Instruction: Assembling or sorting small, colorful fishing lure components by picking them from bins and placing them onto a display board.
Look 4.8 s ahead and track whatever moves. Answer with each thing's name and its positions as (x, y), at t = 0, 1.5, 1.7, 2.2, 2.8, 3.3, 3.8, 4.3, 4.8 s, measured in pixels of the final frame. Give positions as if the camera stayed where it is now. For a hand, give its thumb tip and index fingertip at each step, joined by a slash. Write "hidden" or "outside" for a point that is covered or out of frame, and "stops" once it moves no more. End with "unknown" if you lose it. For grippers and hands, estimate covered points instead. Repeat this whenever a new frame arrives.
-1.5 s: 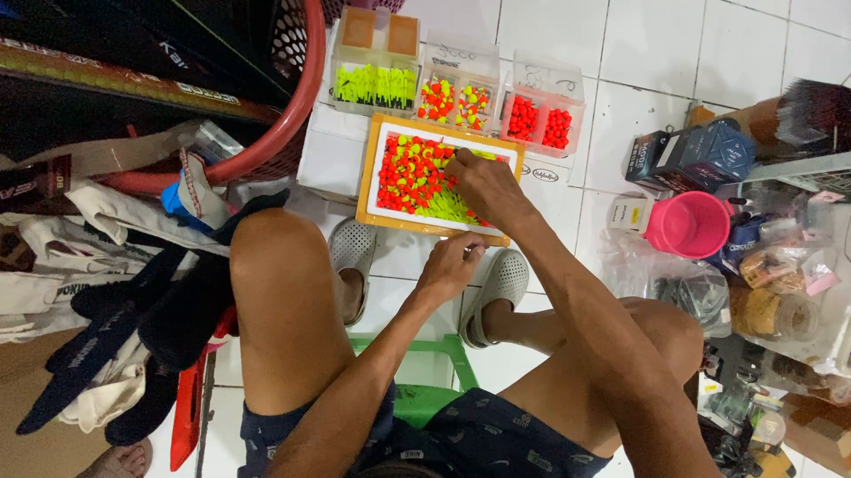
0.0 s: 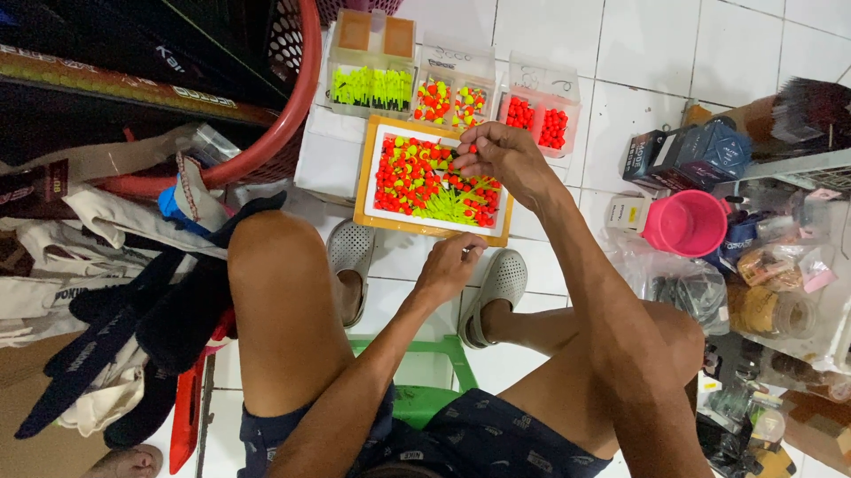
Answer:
small red fishing float: (471, 149) (484, 127) (486, 129) (497, 99) (564, 108) hidden hidden hidden hidden
left hand: (479, 249)/(486, 246) (477, 249)/(486, 248) (477, 250)/(486, 248) (473, 250)/(479, 251) (482, 251)/(492, 250) (524, 287)/(525, 292) (477, 300)/(483, 301) (466, 298)/(484, 287) (468, 312)/(489, 289)
right hand: (479, 137)/(462, 139) (491, 116)/(482, 129) (491, 124)/(486, 132) (505, 97)/(496, 104) (575, 112)/(568, 105) (579, 136)/(572, 112) (471, 170)/(459, 154) (456, 179)/(452, 172) (468, 165)/(464, 160)

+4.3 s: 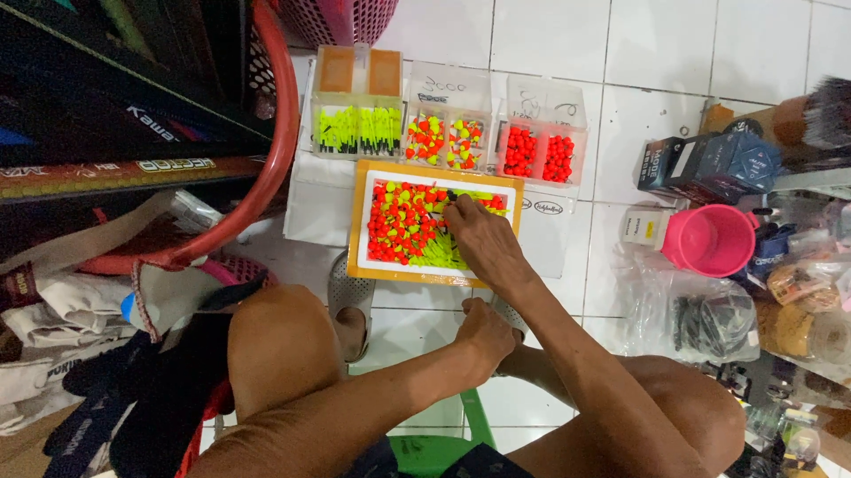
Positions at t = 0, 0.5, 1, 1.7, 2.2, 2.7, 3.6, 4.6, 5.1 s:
small red fishing float: hidden hidden (461, 212) (448, 216) (476, 166) (513, 154) hidden hidden hidden
right hand: (453, 231)/(447, 224) (464, 219)/(459, 214) (476, 214)/(453, 202) (458, 223)/(441, 209) (481, 176)/(472, 164) (500, 151)/(496, 147) (487, 223)/(476, 215) (469, 223)/(453, 211) (470, 209)/(452, 196)

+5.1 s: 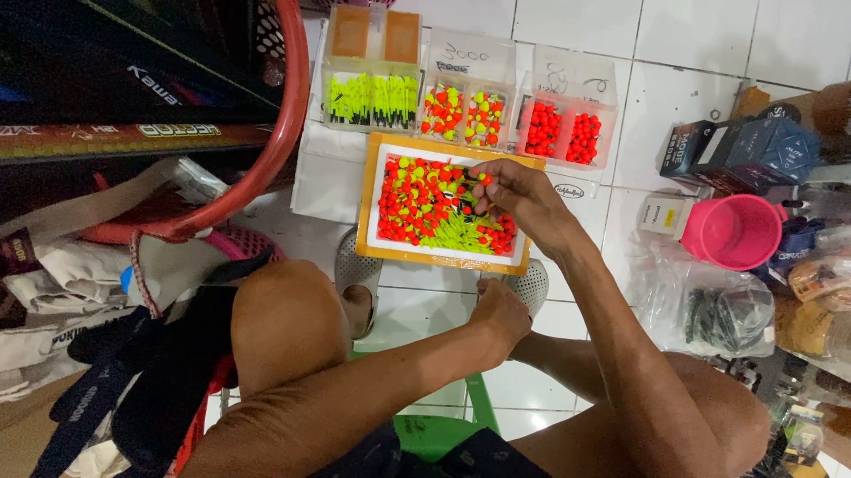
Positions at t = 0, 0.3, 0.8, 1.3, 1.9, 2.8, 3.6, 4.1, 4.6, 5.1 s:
red and yellow fishing float: (485, 178) (504, 161) (543, 121) (544, 113) (501, 120) hidden hidden hidden hidden hidden
thin neon yellow stick float: hidden hidden hidden hidden hidden hidden hidden (512, 190) (553, 157) (651, 123)
left hand: (484, 337)/(497, 321) (483, 338)/(497, 321) (485, 334)/(497, 321) (495, 305)/(515, 297) (492, 308)/(511, 302) (455, 184)/(473, 164) (455, 192)/(476, 160) (464, 202)/(480, 185) (524, 178)/(536, 156) (496, 138)/(533, 76)
right hand: (489, 189)/(471, 175) (501, 166)/(488, 160) (548, 125)/(533, 110) (545, 119)/(536, 109) (510, 124)/(493, 112) (506, 211)/(495, 200) (506, 204)/(502, 203) (532, 183)/(524, 184) (537, 167)/(537, 143) (649, 116)/(673, 96)

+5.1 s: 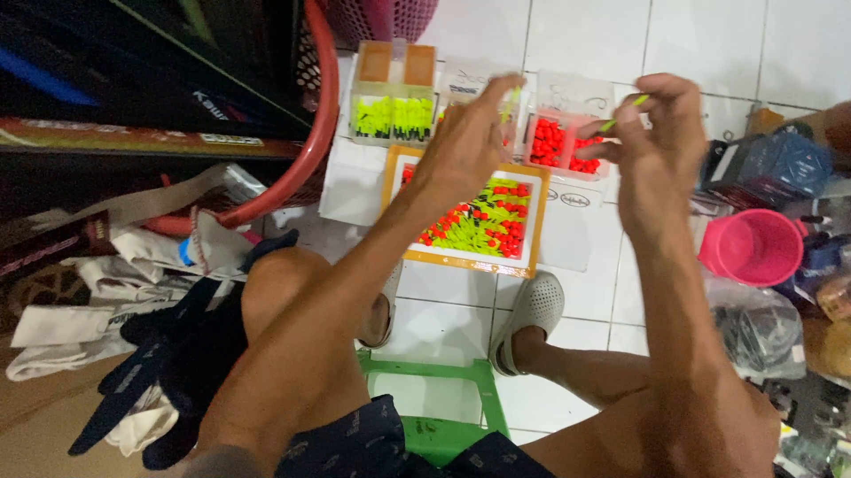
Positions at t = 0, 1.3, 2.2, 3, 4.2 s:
thin neon yellow stick float: (624, 113) (588, 141) (578, 135) (475, 65) (416, 101)
left hand: (494, 134)/(523, 81) (397, 108)/(420, 91) (573, 156)/(596, 117) (477, 79)/(489, 49) (418, 110)/(429, 93)
right hand: (621, 107)/(640, 89) (585, 134)/(590, 115) (621, 123)/(621, 105) (624, 125)/(621, 107) (603, 130)/(594, 120)

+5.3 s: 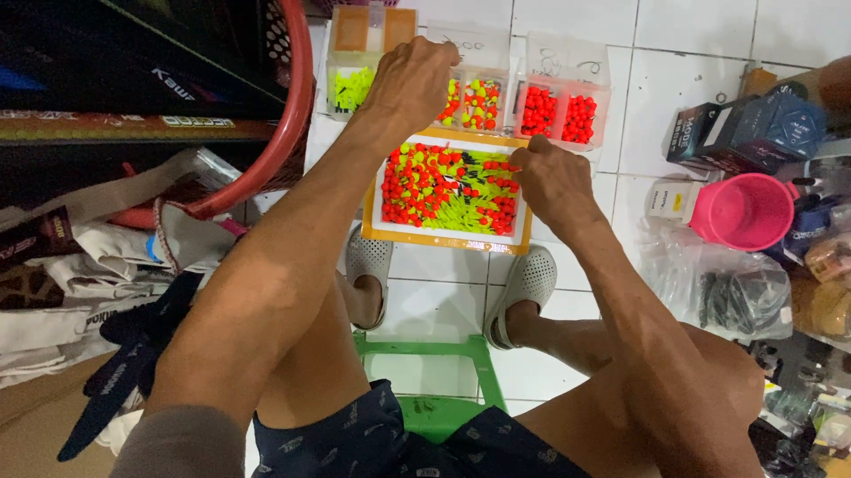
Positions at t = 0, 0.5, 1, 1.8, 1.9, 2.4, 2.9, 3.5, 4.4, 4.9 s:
small red fishing float: hidden (457, 135) (457, 135) (457, 135) (457, 135) hidden hidden (469, 110) (576, 97) hidden
thin neon yellow stick float: hidden hidden hidden (447, 62) (450, 65) hidden hidden hidden (485, 60) (508, 65)
left hand: (426, 72)/(450, 69) (439, 78)/(453, 80) (417, 101)/(448, 96) (420, 55)/(444, 45) (414, 58)/(446, 49) (424, 90)/(445, 70) (423, 96)/(443, 71) (413, 74)/(446, 65) (449, 58)/(476, 70) (498, 80)/(533, 47)
right hand: (523, 171)/(518, 161) (506, 179)/(510, 168) (517, 175)/(522, 175) (507, 107)/(484, 97) (491, 134)/(457, 115) (460, 126)/(425, 117) (454, 138)/(431, 120) (471, 114)/(460, 105) (595, 101)/(573, 88) (575, 78)/(560, 59)

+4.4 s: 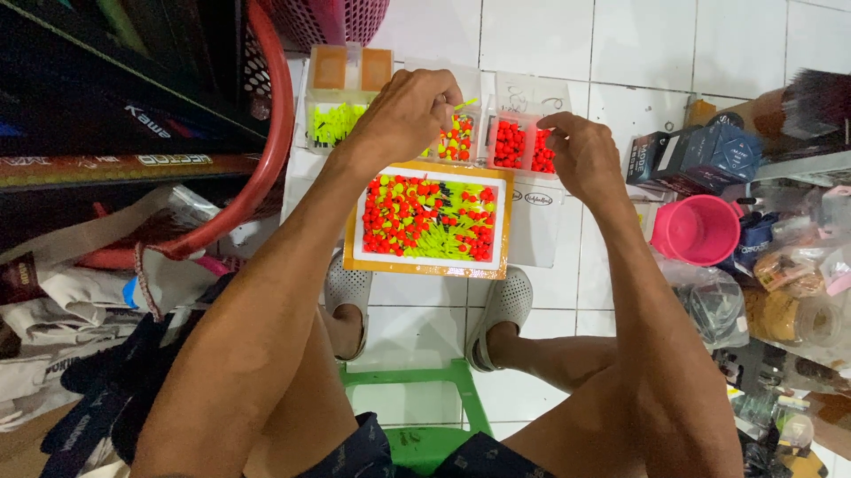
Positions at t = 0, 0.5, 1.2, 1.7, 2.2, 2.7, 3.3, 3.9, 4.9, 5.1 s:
thin neon yellow stick float: (463, 105) (486, 112) (381, 86) (378, 109) hidden hidden hidden hidden hidden hidden
thin neon yellow stick float: hidden hidden hidden hidden hidden hidden hidden hidden (434, 82) (372, 82)
left hand: (430, 103)/(454, 113) (477, 125)/(507, 95) (386, 96)/(383, 74) (378, 117)/(381, 98) (374, 100)/(376, 82) (404, 109)/(420, 101) (414, 145)/(443, 130) (480, 197)/(486, 186) (422, 105)/(444, 70) (370, 89)/(375, 72)
right hand: (562, 139)/(542, 126) (545, 121)/(530, 103) (540, 152)/(528, 137) (533, 160)/(521, 145) (485, 214)/(473, 208) (467, 231)/(460, 226) (484, 223)/(482, 212) (513, 184)/(504, 192) (546, 166)/(536, 150) (540, 168)/(529, 158)

